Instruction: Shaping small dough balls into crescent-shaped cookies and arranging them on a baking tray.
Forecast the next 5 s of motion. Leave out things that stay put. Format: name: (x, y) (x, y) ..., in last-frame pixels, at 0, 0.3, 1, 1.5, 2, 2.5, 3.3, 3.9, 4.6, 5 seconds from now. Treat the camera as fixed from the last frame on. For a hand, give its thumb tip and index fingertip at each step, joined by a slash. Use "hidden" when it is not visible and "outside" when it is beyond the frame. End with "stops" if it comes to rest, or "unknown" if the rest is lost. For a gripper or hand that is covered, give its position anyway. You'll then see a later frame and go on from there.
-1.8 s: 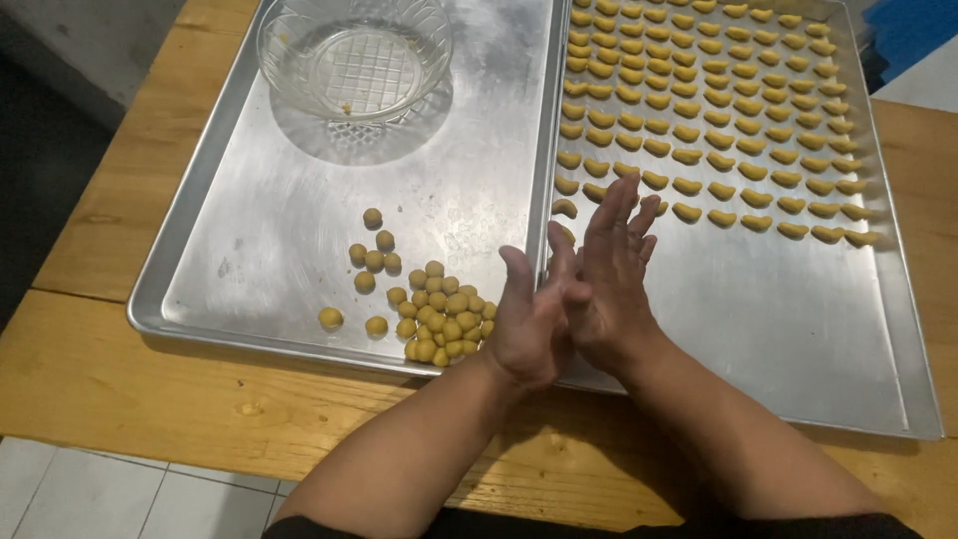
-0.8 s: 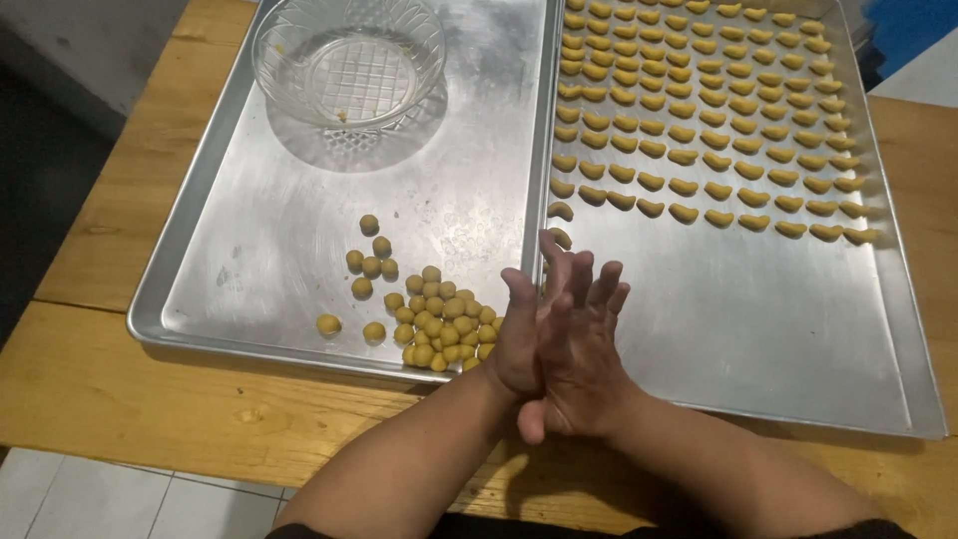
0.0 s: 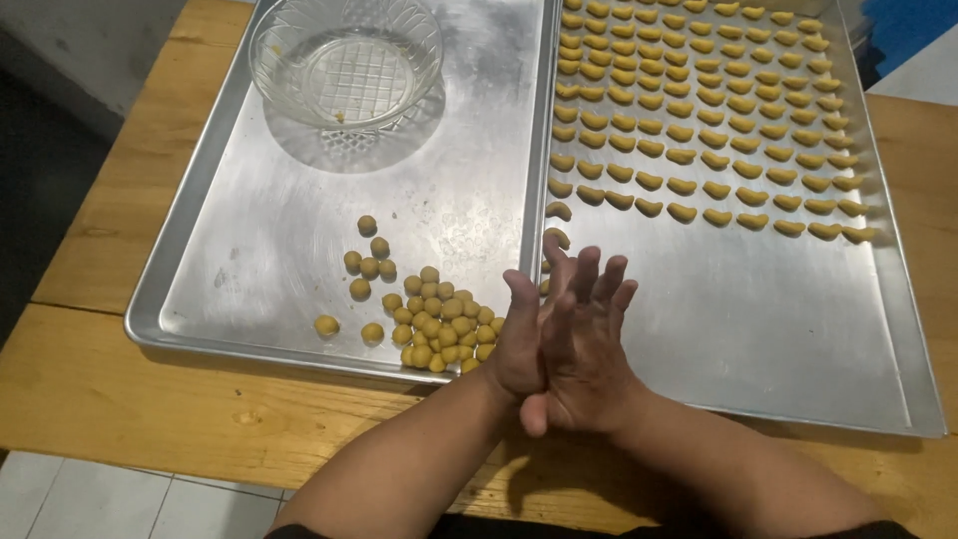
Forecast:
yellow dough piece: hidden hidden hidden (547, 320) (569, 319) (582, 302) (546, 320) hidden hidden hidden
yellow dough piece: (485, 314) (485, 314) (485, 314) (485, 314) (485, 314) (485, 314) (485, 314) (500, 304) (519, 291) hidden
left hand: (499, 268)/(599, 247) (536, 299)/(644, 248) (499, 277)/(600, 241) (463, 256)/(544, 226) (532, 286)/(542, 203) (423, 243)/(437, 181) (347, 217)/(363, 172) (377, 212)/(413, 169) (471, 214)/(532, 195) (484, 244)/(582, 237)
right hand: (562, 368)/(616, 227) (573, 358)/(630, 218) (569, 339)/(617, 213) (547, 330)/(546, 302) (558, 324)/(555, 308) (583, 299)/(587, 286) (556, 315)/(557, 298) (491, 335)/(494, 314) (521, 304)/(527, 285) (544, 328)/(527, 214)

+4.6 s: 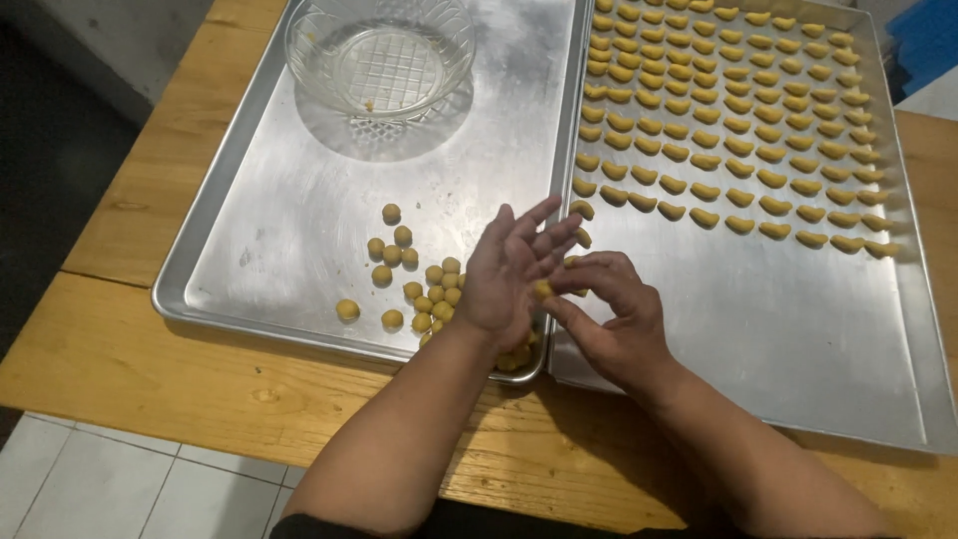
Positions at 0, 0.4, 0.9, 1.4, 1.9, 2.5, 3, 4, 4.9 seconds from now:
yellow dough piece: (542, 289) hidden hidden hidden hidden hidden (665, 352) (639, 320) (623, 308)
left hand: (498, 210)/(558, 195) (510, 241)/(607, 238) (477, 254)/(554, 227) (516, 272)/(610, 236) (602, 295)/(699, 303) (593, 273)/(661, 247) (608, 276)/(681, 246) (567, 243)/(639, 220) (542, 199)/(557, 156)
right hand: (543, 302)/(551, 284) (571, 326)/(556, 212) (517, 447)/(526, 301) (535, 358)/(589, 262) (680, 374)/(747, 253) (620, 481)/(673, 349) (628, 370)/(712, 255) (633, 336)/(644, 309) (627, 308)/(631, 297)

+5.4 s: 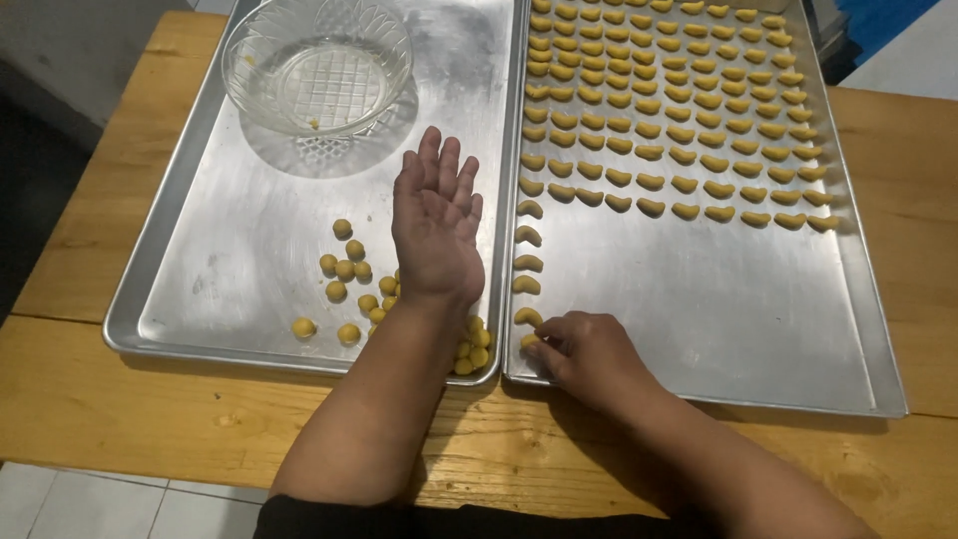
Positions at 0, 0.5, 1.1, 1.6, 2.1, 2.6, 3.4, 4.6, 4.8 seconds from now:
left hand: (403, 159)/(428, 131) (419, 164)/(441, 135) (424, 166)/(448, 139) (423, 169)/(448, 139) (420, 164)/(449, 134) (328, 183)/(360, 156) (390, 179)/(415, 163) (444, 245)/(550, 223) (470, 282)/(571, 230)
right hand: (538, 345)/(536, 331) (522, 343)/(524, 330) (530, 354)/(524, 339) (530, 349)/(527, 331) (535, 327)/(536, 318) (540, 313)/(546, 299) (459, 309)/(460, 282) (528, 323)/(573, 204) (470, 464)/(490, 320)

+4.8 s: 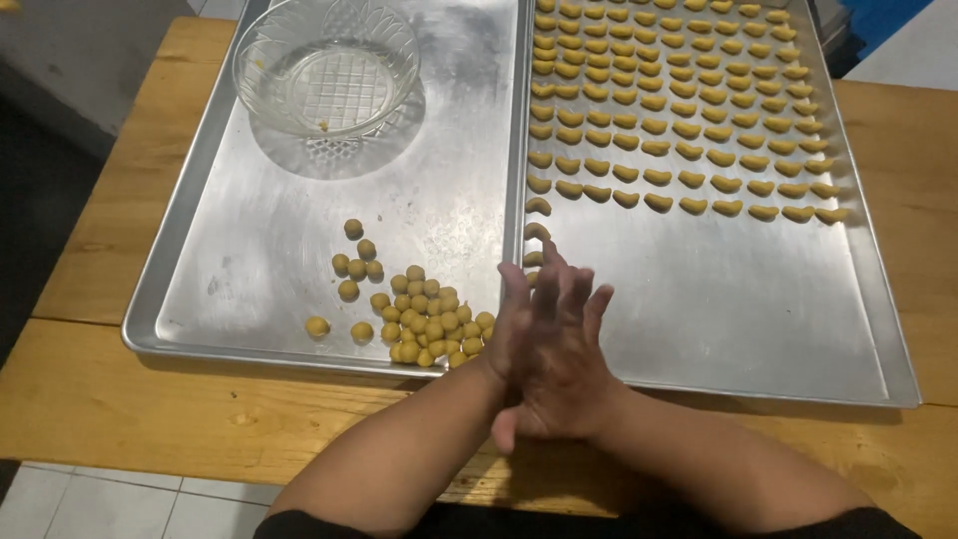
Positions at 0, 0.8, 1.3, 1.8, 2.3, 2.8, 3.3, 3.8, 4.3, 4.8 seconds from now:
yellow dough piece: hidden hidden (550, 318) (554, 322) (548, 319) (592, 254) (579, 233) (584, 204) (570, 209) (570, 206)
left hand: (488, 276)/(587, 223) (497, 246)/(612, 236) (474, 259)/(563, 239) (537, 257)/(553, 215) (523, 272)/(519, 235) (513, 257)/(511, 232) (507, 255)/(496, 229) (514, 257)/(516, 230) (519, 257)/(539, 231) (438, 218)/(467, 193)
right hand: (489, 456)/(508, 312) (522, 382)/(560, 268) (551, 338)/(559, 289) (554, 337)/(549, 313) (548, 320)/(545, 306) (593, 259)/(594, 251) (584, 235)/(587, 231) (593, 204)/(595, 198) (572, 206)/(574, 197) (573, 222)/(577, 207)

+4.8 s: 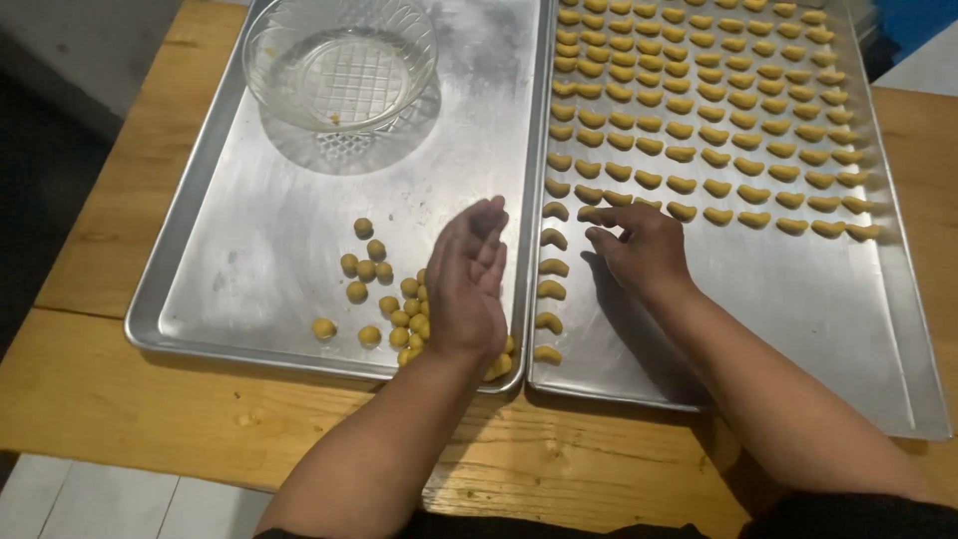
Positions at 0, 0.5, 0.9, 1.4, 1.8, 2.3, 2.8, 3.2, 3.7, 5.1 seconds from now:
yellow dough piece: hidden hidden (506, 326) (576, 344) hidden hidden hidden hidden hidden (650, 342)
left hand: (456, 230)/(486, 203) (343, 199)/(365, 174) (413, 198)/(441, 178) (537, 259)/(606, 256) (622, 273)/(752, 318) (618, 284)/(735, 303) (616, 275)/(713, 292) (598, 289)/(685, 277) (598, 290)/(689, 279) (614, 273)/(626, 252)
right hand: (593, 232)/(598, 216) (486, 347)/(499, 325) (499, 337)/(498, 318) (590, 348)/(586, 302) (681, 387)/(696, 257) (610, 367)/(699, 262) (577, 488)/(622, 349) (592, 460)/(650, 323) (656, 360)/(735, 242) (647, 352)/(645, 329)

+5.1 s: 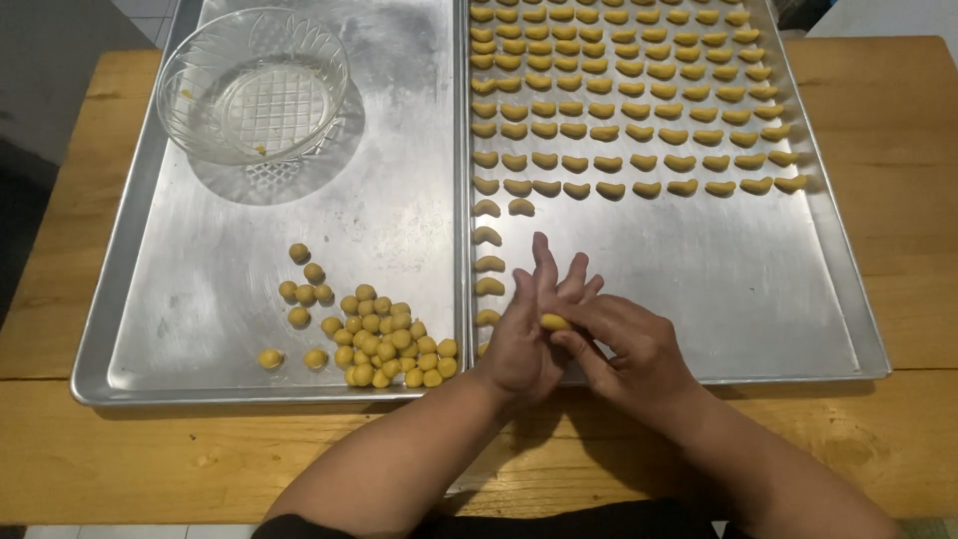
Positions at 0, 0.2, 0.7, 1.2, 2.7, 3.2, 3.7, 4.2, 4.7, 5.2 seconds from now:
yellow dough piece: (554, 322) (550, 336) (550, 336) (560, 294) (524, 236) stops
left hand: (509, 260)/(537, 236) (505, 252)/(541, 223) (510, 268)/(537, 241) (446, 235)/(486, 198) (212, 233)/(226, 210) (301, 222)/(329, 196) (423, 250)/(485, 242) (447, 264)/(550, 238) (465, 275)/(559, 255) (466, 273)/(558, 243)
right hand: (553, 331)/(547, 310) (554, 343)/(545, 326) (550, 340)/(548, 321) (558, 294)/(561, 282) (392, 304)/(388, 286) (388, 306)/(393, 284) (465, 426)/(468, 255) (501, 441)/(532, 293) (520, 339)/(594, 213) (496, 445)/(529, 294)

